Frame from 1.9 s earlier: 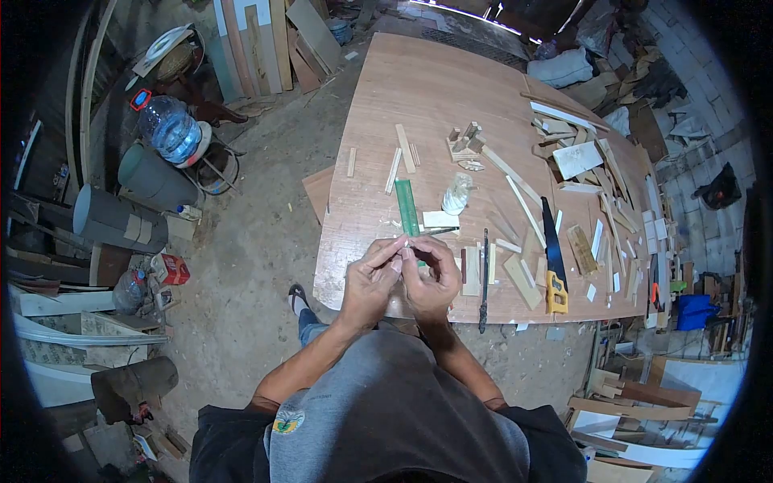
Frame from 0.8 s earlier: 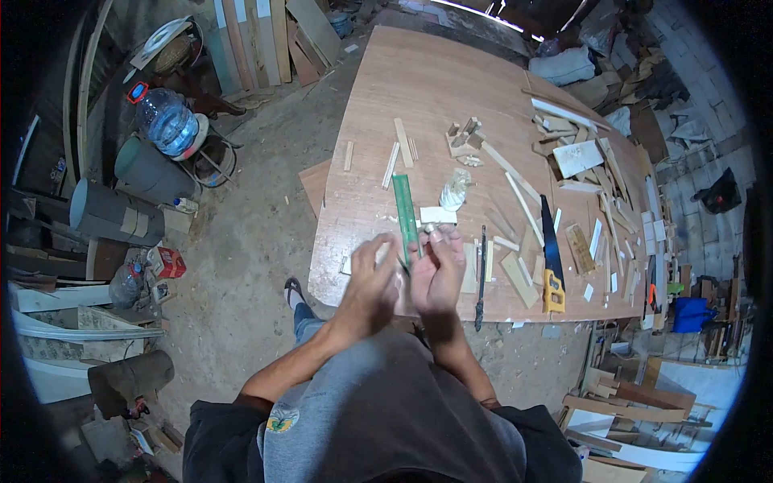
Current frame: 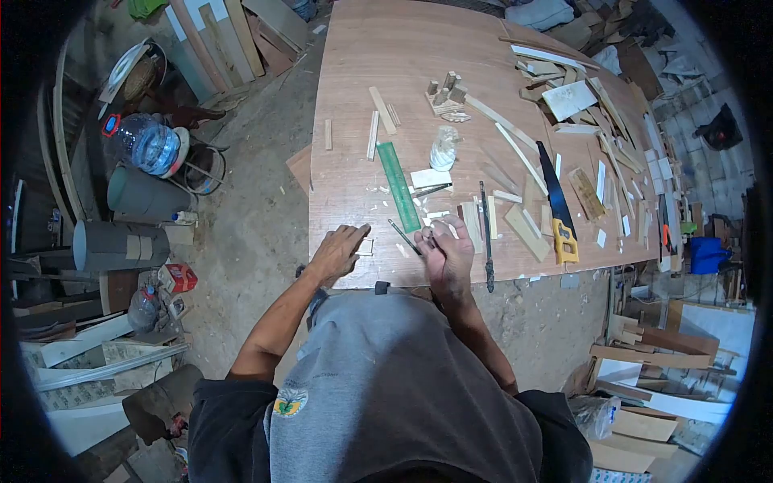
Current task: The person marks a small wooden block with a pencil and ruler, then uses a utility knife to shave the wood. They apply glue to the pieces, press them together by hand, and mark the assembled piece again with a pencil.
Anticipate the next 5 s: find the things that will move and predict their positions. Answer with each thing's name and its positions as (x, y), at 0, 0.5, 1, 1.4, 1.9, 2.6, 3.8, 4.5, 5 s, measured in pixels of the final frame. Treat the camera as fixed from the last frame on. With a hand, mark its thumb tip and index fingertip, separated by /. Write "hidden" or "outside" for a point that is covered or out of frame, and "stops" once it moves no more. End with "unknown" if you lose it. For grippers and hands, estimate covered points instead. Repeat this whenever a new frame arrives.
small wooden block model: (362, 246) (372, 225) (363, 231) (357, 235) (363, 246) (361, 249) (368, 256) (346, 241) (347, 227)
tiny wood piece: (434, 226) (411, 223) hidden hidden hidden hidden hidden hidden hidden
left hand: (358, 260)/(367, 226) (382, 249)/(369, 193) (384, 248)/(372, 190) (383, 249)/(368, 189) (381, 261)/(370, 193) (375, 261)/(365, 195) (373, 261)/(363, 198) (365, 259)/(351, 190) (355, 243)/(350, 192)
right hand: (435, 233)/(445, 217) (414, 229)/(424, 217) (407, 228)/(409, 219) (410, 231)/(409, 204) (406, 239)/(415, 207) (399, 242)/(408, 208) (397, 248)/(406, 215) (406, 241)/(415, 207) (417, 231)/(420, 214)

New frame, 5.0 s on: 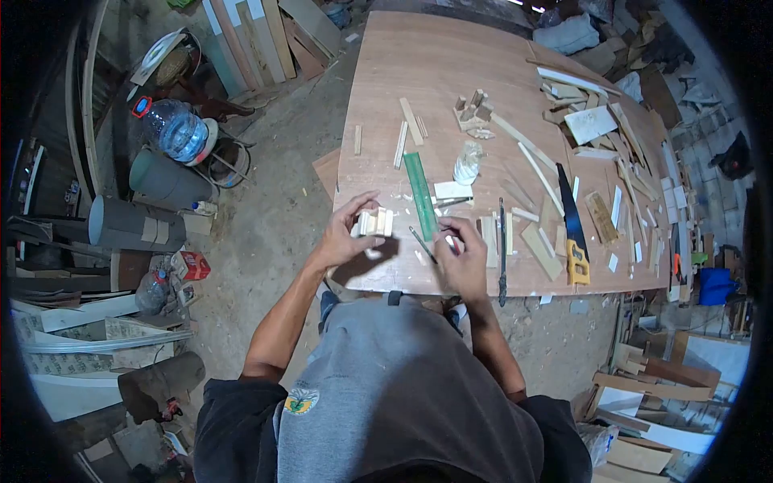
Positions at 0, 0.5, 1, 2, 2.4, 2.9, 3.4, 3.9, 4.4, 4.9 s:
small wooden block model: (374, 223) (382, 232) (373, 238) (384, 243) stops
tiny wood piece: hidden hidden hidden hidden hidden (423, 235) (415, 200) (407, 168) (407, 139) (435, 128)
wooden glue applicator stick: (471, 152) (471, 152) (471, 152) (471, 152) (471, 152) (471, 152) (471, 152) (473, 150) (468, 142) (493, 131)
left hand: (378, 242)/(377, 193) (378, 242)/(390, 200) (367, 245)/(380, 218) (377, 249)/(388, 226) (380, 256)/(392, 226) (419, 242)/(422, 231) (425, 204)/(429, 197) (410, 167)/(412, 162) (409, 138)/(413, 137) (430, 130)/(432, 126)
right hand: (439, 235)/(443, 219) (438, 260)/(440, 256) (451, 267)/(454, 272) (431, 265)/(426, 265) (435, 253)/(430, 253) (431, 234)/(423, 236) (439, 205)/(433, 206) (475, 153)/(478, 151) (472, 148)/(474, 145) (511, 139)/(507, 135)

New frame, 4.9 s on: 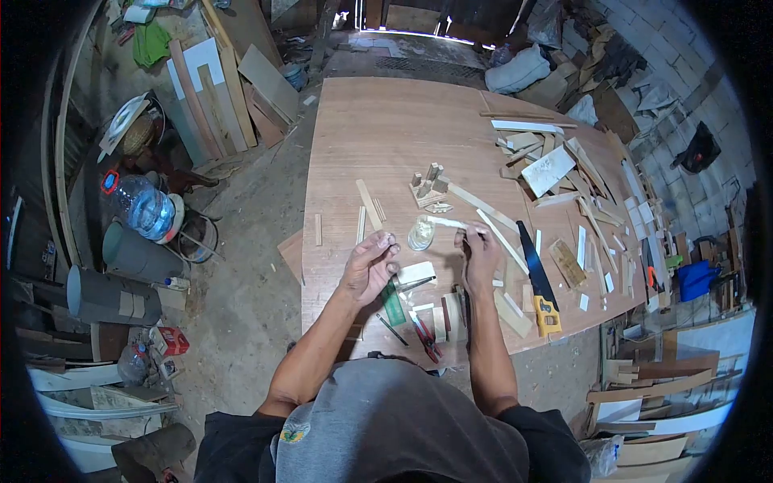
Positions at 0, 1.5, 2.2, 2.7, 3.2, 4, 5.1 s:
tiny wood piece: (389, 238) (389, 247) (388, 250) (380, 248) (374, 267) hidden (357, 361)
wooden glue applicator stick: (448, 222) (408, 262) (411, 263) (401, 269) (441, 229) hidden hidden
left hand: (383, 240)/(386, 236) (383, 249)/(395, 240) (377, 254)/(389, 251) (376, 251)/(385, 251) (366, 271)/(374, 263) (310, 320)/(312, 319) (351, 360)/(363, 361)
right hand: (466, 229)/(462, 225) (436, 293)/(429, 282) (437, 299)/(433, 286) (428, 304)/(417, 296) (457, 239)/(459, 227) (383, 302)/(379, 292) (364, 366)/(352, 359)

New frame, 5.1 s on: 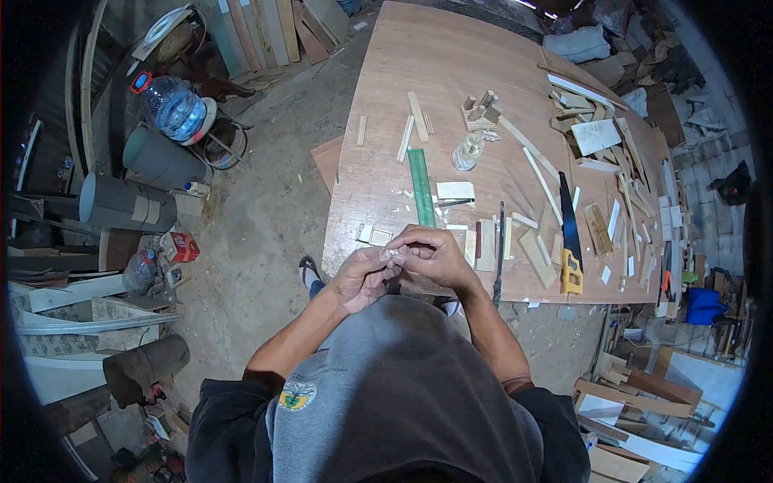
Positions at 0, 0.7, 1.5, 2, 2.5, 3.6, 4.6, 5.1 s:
small wooden block model: (374, 235) (374, 235) (374, 235) (382, 239) (396, 238) (409, 238) (406, 242) (410, 248)
left hand: (387, 250)/(399, 254) (391, 257)/(401, 261) (390, 261)/(401, 265) (375, 252)/(386, 221) (397, 253)/(405, 230) (413, 258)/(421, 222) (401, 256)/(417, 223) (405, 262)/(419, 229)
right hand: (400, 259)/(389, 249) (400, 265)/(396, 253) (398, 261)/(396, 252) (437, 260)/(438, 252) (432, 261)/(430, 256) (430, 261)/(430, 237) (429, 269)/(431, 259) (428, 268)/(435, 256)

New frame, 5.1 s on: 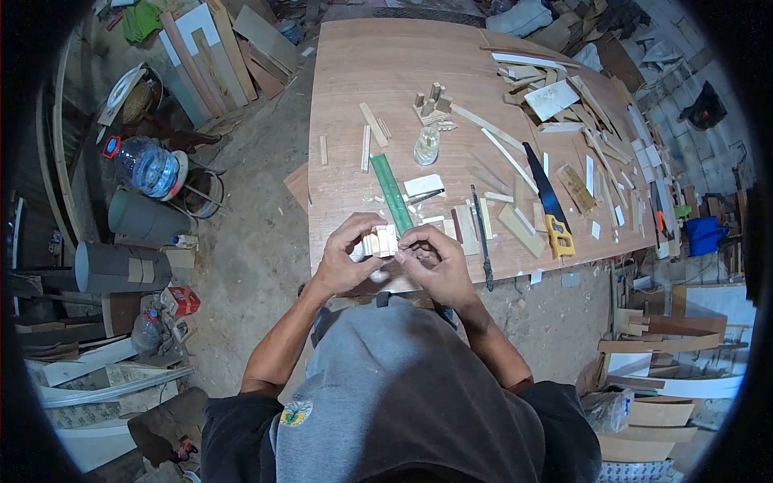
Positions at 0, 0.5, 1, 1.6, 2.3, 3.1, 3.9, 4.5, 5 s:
small wooden block model: (379, 243) (380, 246) (373, 244) (370, 235) (342, 216) (344, 227) (339, 232) (342, 230) (351, 224)
left hand: (379, 258)/(385, 224) (378, 262)/(388, 228) (375, 265)/(388, 230) (363, 256)/(391, 213) (341, 233)/(347, 200) (338, 245)/(340, 210) (340, 240)/(324, 217) (342, 244)/(328, 214) (352, 236)/(344, 203)
right hand: (399, 257)/(403, 244) (399, 261)/(398, 245) (414, 250)/(414, 235) (395, 232)/(393, 228) (443, 242)/(442, 261) (455, 268)/(454, 282) (430, 269)/(431, 284) (432, 263)/(432, 275) (440, 263)/(439, 273)

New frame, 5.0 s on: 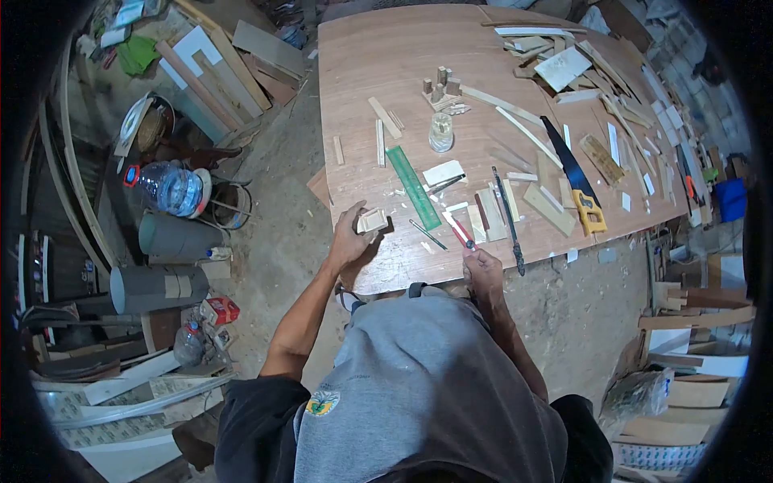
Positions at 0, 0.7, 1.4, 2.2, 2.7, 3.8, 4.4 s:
small wooden block model: (372, 221) (389, 218) (378, 222) (375, 232) stops
left hand: (375, 232)/(363, 201) (390, 236)/(382, 187) (375, 235)/(375, 200) (366, 253)/(356, 218) (369, 248)/(358, 221) (363, 236)/(364, 217) (343, 232)/(341, 223)
right hand: (464, 252)/(465, 263) (419, 213)/(412, 205) (463, 232)/(460, 223) (462, 258)/(462, 264) (441, 255)/(446, 261) (451, 263)/(452, 270) (445, 266)/(448, 269)

